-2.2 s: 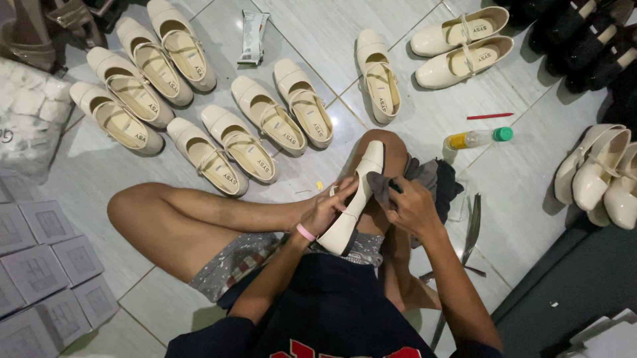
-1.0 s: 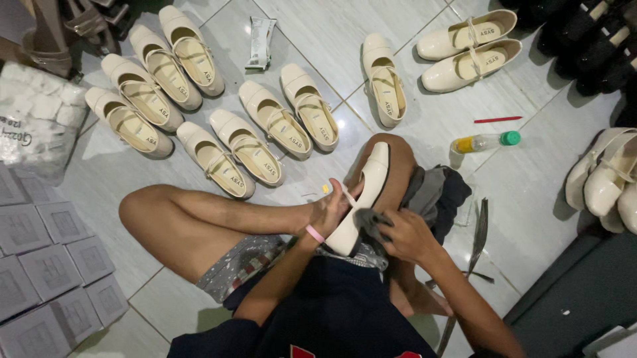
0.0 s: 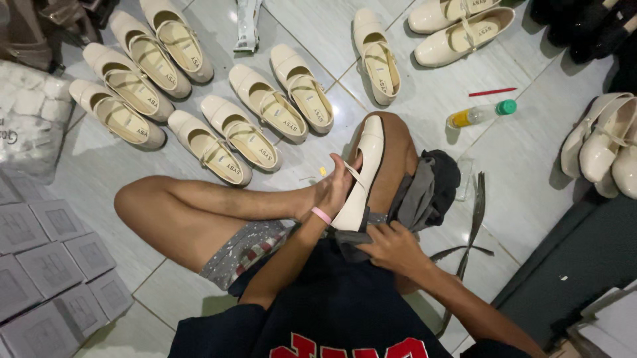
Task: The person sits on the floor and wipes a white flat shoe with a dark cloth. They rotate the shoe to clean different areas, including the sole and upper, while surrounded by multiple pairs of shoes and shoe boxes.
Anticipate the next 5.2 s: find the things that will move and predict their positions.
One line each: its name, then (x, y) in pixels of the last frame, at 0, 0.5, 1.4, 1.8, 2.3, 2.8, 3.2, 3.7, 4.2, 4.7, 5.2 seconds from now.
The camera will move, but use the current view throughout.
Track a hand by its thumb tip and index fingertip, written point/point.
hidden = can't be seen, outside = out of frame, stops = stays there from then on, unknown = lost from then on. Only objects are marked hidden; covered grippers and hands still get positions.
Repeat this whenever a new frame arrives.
cream flat shoe with strap: (362, 175) (360, 173) (361, 178) (367, 201) (372, 197) (362, 203) (370, 195) (375, 205) (380, 215) stops
dark grey cloth: (413, 202) (415, 197) (422, 193) (422, 186) (429, 178) (431, 177) (431, 168) (429, 184) (441, 171) (435, 182) (442, 174)
left hand: (333, 155)/(366, 156) (333, 158)/(365, 157) (329, 161)/(362, 159) (372, 218)/(375, 194) (389, 223)/(389, 201) (353, 221)/(368, 169) (397, 226)/(390, 196) (425, 243)/(398, 205) (411, 252)/(394, 212) (410, 252)/(398, 221) (408, 234)/(404, 211)
right hand: (372, 251)/(362, 242) (377, 250)/(362, 234) (380, 237)/(369, 225) (394, 220)/(394, 208) (395, 197)/(398, 197) (385, 183)/(393, 183) (396, 200)/(403, 189) (405, 214)/(410, 214) (410, 200)/(416, 200) (413, 223)/(406, 214) (418, 197)/(424, 186)

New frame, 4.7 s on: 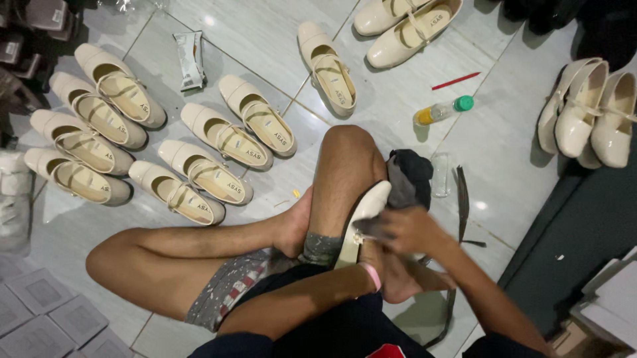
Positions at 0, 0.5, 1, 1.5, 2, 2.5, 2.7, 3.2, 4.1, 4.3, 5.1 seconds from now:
cream flat shoe with strap: (359, 224) (358, 226) (354, 248) (346, 222) (338, 218) (335, 211) (330, 211) (339, 224) (314, 221) (315, 215) (323, 222)
dark grey cloth: (403, 187) (409, 177) (409, 202) (399, 188) (398, 186) (401, 193) (400, 187) (407, 182) (420, 194) (417, 182) (423, 170)
small plastic bottle with green cap: (443, 110) (443, 110) (443, 110) (443, 110) (443, 110) (443, 110) (443, 110) (443, 110) (443, 110) (443, 110) (461, 128)
left hand: (394, 256)/(378, 227) (388, 241)/(380, 217) (391, 280)/(389, 250) (382, 265)/(370, 232) (331, 241)/(319, 214) (317, 203)/(342, 201) (324, 213)/(353, 204) (370, 252)/(366, 205) (356, 234)/(360, 216) (321, 237)/(316, 237) (318, 203)/(325, 189)
right hand: (388, 232)/(379, 224) (390, 204)/(394, 192) (391, 246)/(402, 233) (377, 222)/(387, 213) (382, 232)/(375, 217) (374, 237)/(375, 222) (373, 222)/(376, 215) (378, 228)/(382, 216) (459, 175)/(450, 183) (451, 137)/(474, 135) (499, 133)/(501, 132)

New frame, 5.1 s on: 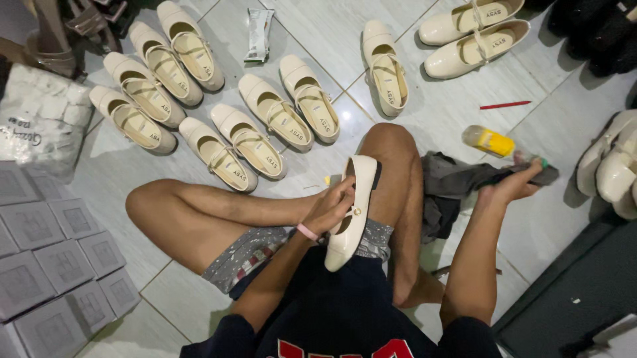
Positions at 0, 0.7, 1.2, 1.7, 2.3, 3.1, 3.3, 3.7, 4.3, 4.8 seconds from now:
cream flat shoe with strap: (354, 212) (362, 204) (367, 207) (368, 210) (368, 204) (357, 209) (356, 210) (356, 212) (354, 214) (354, 208)
dark grey cloth: (453, 184) (453, 179) (445, 181) (430, 199) (425, 206) (426, 198) (428, 196) (429, 201) (428, 203) (429, 191)
small plastic bottle with green cap: (503, 147) (528, 141) (481, 128) stops
left hand: (354, 193)/(361, 182) (349, 173)/(370, 171) (379, 191)/(377, 183) (382, 192)/(379, 177) (376, 186)/(377, 179) (355, 179)/(368, 174) (356, 185)/(368, 178) (352, 181)/(367, 176) (344, 183)/(360, 180) (345, 183)/(355, 179)
right hand: (539, 160)/(540, 160) (548, 152)/(538, 138) (475, 158)/(483, 150) (394, 253)/(385, 238) (381, 265)/(371, 251) (389, 228)/(383, 219) (391, 225)/(386, 214) (390, 232)/(385, 223) (388, 232)/(379, 224) (392, 222)/(383, 208)

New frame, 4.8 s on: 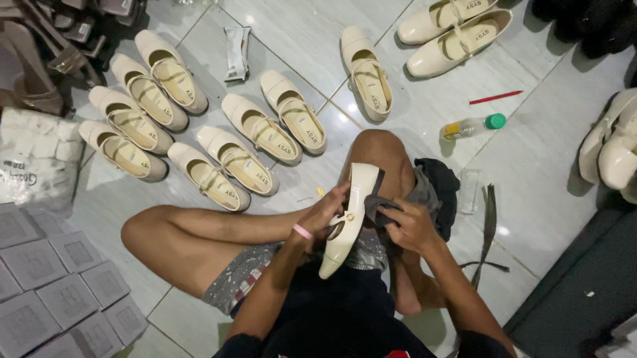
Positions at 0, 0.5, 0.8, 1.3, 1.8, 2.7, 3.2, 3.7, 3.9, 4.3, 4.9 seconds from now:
cream flat shoe with strap: (351, 218) (351, 223) (354, 227) (349, 221) (350, 226) (345, 224) (346, 225) (346, 225) (344, 226) (340, 228) (345, 216)
dark grey cloth: (425, 197) (426, 200) (426, 195) (424, 188) (423, 214) (424, 208) (421, 212) (423, 218) (426, 217) (447, 208) (444, 190)
left hand: (339, 194)/(352, 188) (336, 193)/(350, 188) (340, 198)/(357, 191) (336, 191)/(352, 182) (344, 209)/(348, 195) (337, 198)/(348, 189) (336, 198)/(348, 186) (335, 202)/(347, 190) (334, 203)/(349, 190) (328, 212)/(343, 214) (331, 233)/(317, 203)
right hand: (390, 230)/(379, 218) (384, 232)/(373, 221) (383, 225)/(371, 213) (393, 202)/(391, 185) (375, 254)/(373, 245) (358, 229)/(363, 227) (355, 238)/(358, 227) (364, 270)/(363, 260) (405, 248)/(404, 259) (484, 164)/(506, 166) (494, 142)/(510, 140)

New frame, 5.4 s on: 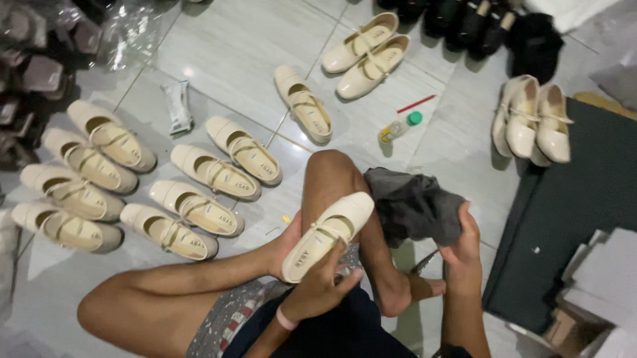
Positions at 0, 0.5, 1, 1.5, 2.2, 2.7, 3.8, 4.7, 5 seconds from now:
cream flat shoe with strap: (328, 235) (299, 248) (299, 248) (318, 231) (331, 227) (320, 242) (324, 235) stops
dark grey cloth: (413, 207) (392, 230) (402, 233) (423, 186) (403, 187) (409, 172) (372, 206) stops
small plastic bottle with green cap: (400, 127) (400, 127) (400, 127) (400, 127) (412, 127) (453, 137) (402, 135) stops
left hand: (354, 273)/(334, 233) (384, 232)/(394, 223) (377, 201)/(378, 189) (295, 229)/(307, 220) (302, 231)/(324, 215) (289, 227)/(303, 204) (354, 269)/(310, 215) (354, 272)/(308, 213) (352, 273)/(324, 214)
right hand: (468, 208)/(444, 201) (415, 266)/(403, 241) (436, 273)/(429, 254) (490, 167)/(492, 161) (415, 121)/(431, 121) (479, 143)/(464, 133) (356, 251)/(361, 246) (340, 248)/(353, 244) (337, 241)/(349, 236)

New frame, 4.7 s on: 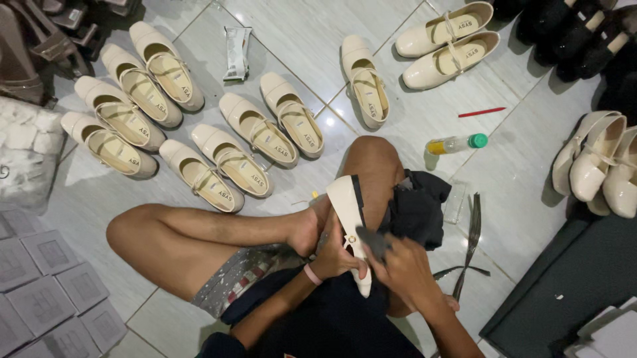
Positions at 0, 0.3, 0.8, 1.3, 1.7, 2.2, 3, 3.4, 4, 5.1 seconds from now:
cream flat shoe with strap: (350, 231) (351, 228) (351, 233) (355, 231) (365, 235) (377, 241) (358, 234) (345, 240) (330, 219) (307, 228)
dark grey cloth: (413, 212) (413, 209) (414, 213) (410, 222) (411, 225) (419, 220) (420, 220) (419, 220) (412, 221) (398, 226)
left hand: (371, 273)/(337, 202) (370, 273)/(351, 206) (368, 275)/(352, 207) (367, 264)/(343, 200) (343, 217)/(327, 186) (363, 212)/(381, 215) (426, 264)/(398, 233) (408, 262)/(398, 250) (243, 237)/(320, 190) (359, 323)/(352, 233)
right hand: (365, 247)/(379, 246) (364, 240)/(376, 237) (367, 243)/(374, 242) (371, 271)/(389, 267) (382, 285)/(392, 274) (392, 270)/(394, 267) (370, 282)/(371, 265) (417, 250)/(413, 240) (410, 236)/(405, 238) (356, 256)/(361, 247)

